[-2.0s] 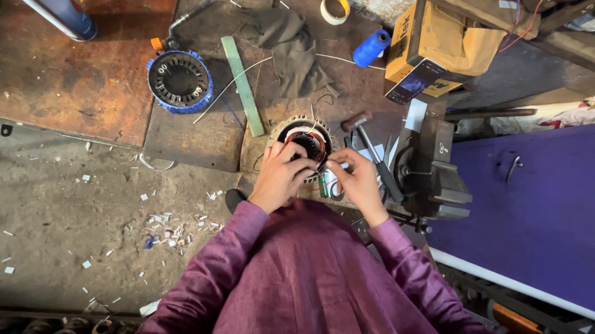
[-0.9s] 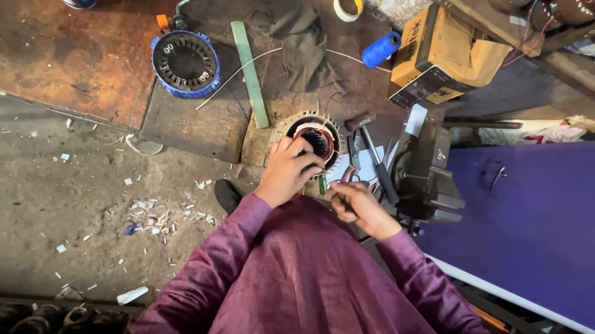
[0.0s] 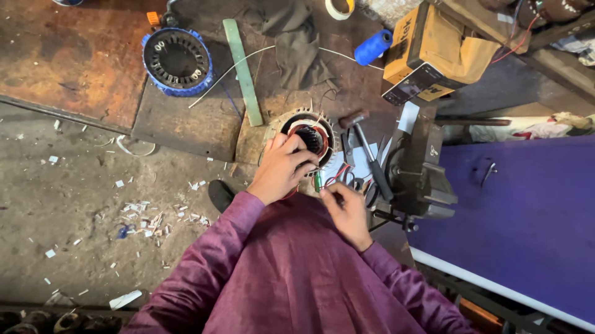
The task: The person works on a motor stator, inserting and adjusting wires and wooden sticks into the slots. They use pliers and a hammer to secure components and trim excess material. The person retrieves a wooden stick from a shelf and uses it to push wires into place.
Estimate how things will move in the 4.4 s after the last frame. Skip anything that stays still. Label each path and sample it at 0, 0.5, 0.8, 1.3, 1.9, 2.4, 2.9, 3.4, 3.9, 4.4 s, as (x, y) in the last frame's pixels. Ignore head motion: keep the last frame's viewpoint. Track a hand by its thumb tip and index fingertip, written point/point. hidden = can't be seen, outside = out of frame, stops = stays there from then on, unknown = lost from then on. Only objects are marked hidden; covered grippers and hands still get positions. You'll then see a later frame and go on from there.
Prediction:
right hand: (324, 189)/(325, 191) (320, 174)/(320, 175) (334, 176)/(334, 172) (326, 184)/(325, 184) (319, 175)/(323, 167) (330, 171)/(332, 167) (328, 182)/(330, 188) (328, 173)/(325, 184) (323, 180)/(326, 172) (330, 179)/(333, 185)

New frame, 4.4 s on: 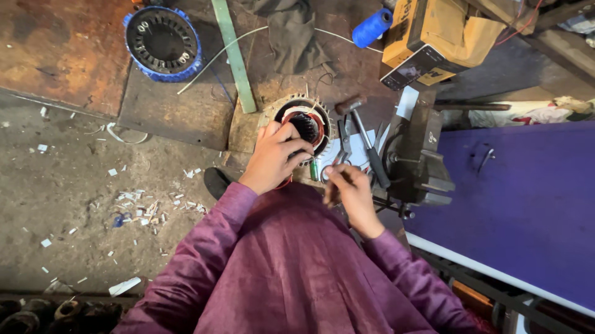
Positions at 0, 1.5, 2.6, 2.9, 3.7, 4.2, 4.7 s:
right hand: (326, 169)/(329, 175) (318, 165)/(321, 165) (321, 178)/(327, 168) (322, 174)/(326, 170) (319, 170)/(319, 168) (323, 175)/(318, 172) (330, 172)/(329, 174)

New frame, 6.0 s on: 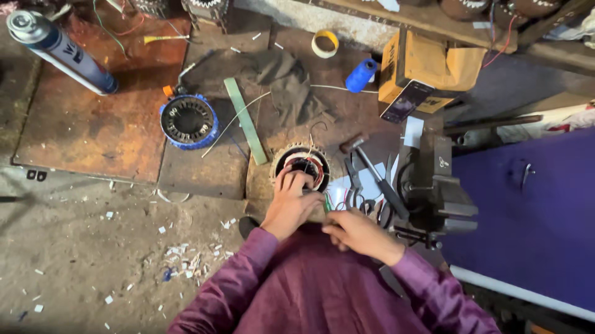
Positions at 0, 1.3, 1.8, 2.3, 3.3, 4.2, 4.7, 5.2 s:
left hand: (315, 203)/(318, 197) (304, 183)/(302, 176) (286, 182)/(283, 175) (297, 164)/(289, 156) (312, 150)/(309, 142) (309, 146)/(306, 142) (302, 155)/(298, 146) (301, 159)/(300, 151)
right hand: (333, 217)/(331, 219) (320, 193)/(324, 181) (290, 189)/(296, 183) (316, 128)/(318, 134) (315, 129)/(315, 134) (330, 128)/(332, 139) (317, 162)/(320, 171) (325, 158)/(327, 149)

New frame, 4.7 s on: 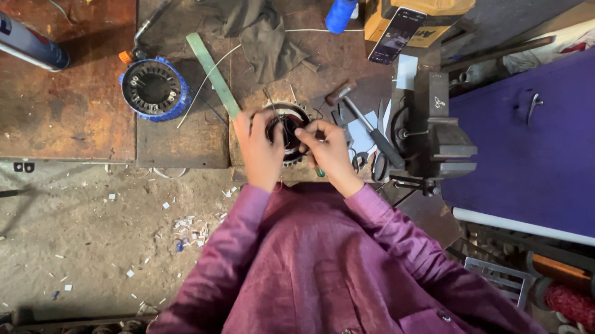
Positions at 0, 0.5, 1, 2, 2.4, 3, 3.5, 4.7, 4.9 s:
motor stator with copper windings in a finned housing: (284, 134) (286, 134) (280, 138) (273, 141) (269, 139) (267, 142) (268, 144) stops
left hand: (281, 126)/(274, 116) (282, 129)/(280, 121) (281, 129)/(277, 121) (282, 126)/(282, 119) (285, 129)/(284, 122) (277, 134)/(277, 125) (280, 133)/(280, 129) (287, 141)/(285, 137) (281, 140)/(286, 134)
right hand: (298, 132)/(303, 140) (305, 128)/(306, 117) (296, 131)/(293, 122) (308, 124)/(293, 123) (299, 124)/(299, 121) (306, 130)/(296, 128) (306, 118)/(308, 118) (296, 127)/(297, 120) (299, 133)/(303, 127)

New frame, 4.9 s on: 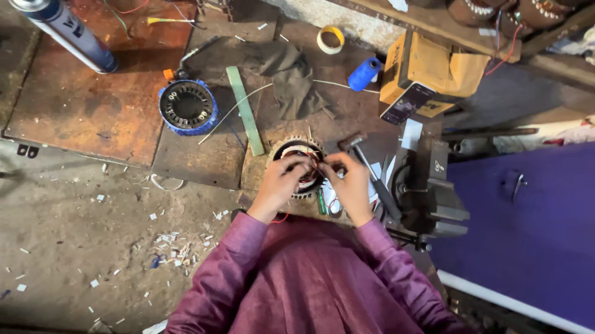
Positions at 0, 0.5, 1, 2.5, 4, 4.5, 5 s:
left hand: (306, 167)/(309, 163) (303, 160)/(305, 148) (312, 157)/(311, 152) (284, 179)/(278, 168) (308, 195)/(271, 154) (311, 199)/(295, 147) (261, 162)/(260, 158)
right hand: (322, 163)/(327, 158) (342, 161)/(344, 161) (397, 157)/(401, 151) (287, 186)/(288, 176) (332, 187)/(331, 190) (345, 175)/(334, 182) (374, 179)/(371, 185)

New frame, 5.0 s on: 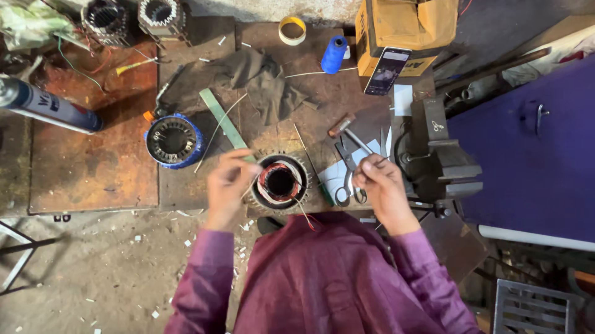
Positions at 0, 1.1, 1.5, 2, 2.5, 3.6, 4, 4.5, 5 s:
left hand: (253, 175)/(251, 171) (244, 275)/(241, 282) (228, 244)/(226, 247) (298, 190)/(288, 191) (328, 193)/(315, 192) outside outside outside outside
right hand: (369, 166)/(368, 172) (357, 130)/(356, 137) (360, 139)/(358, 146) (372, 159)/(369, 166) (360, 149)/(358, 160) (110, 248)/(123, 245) (11, 333)/(25, 326) outside outside

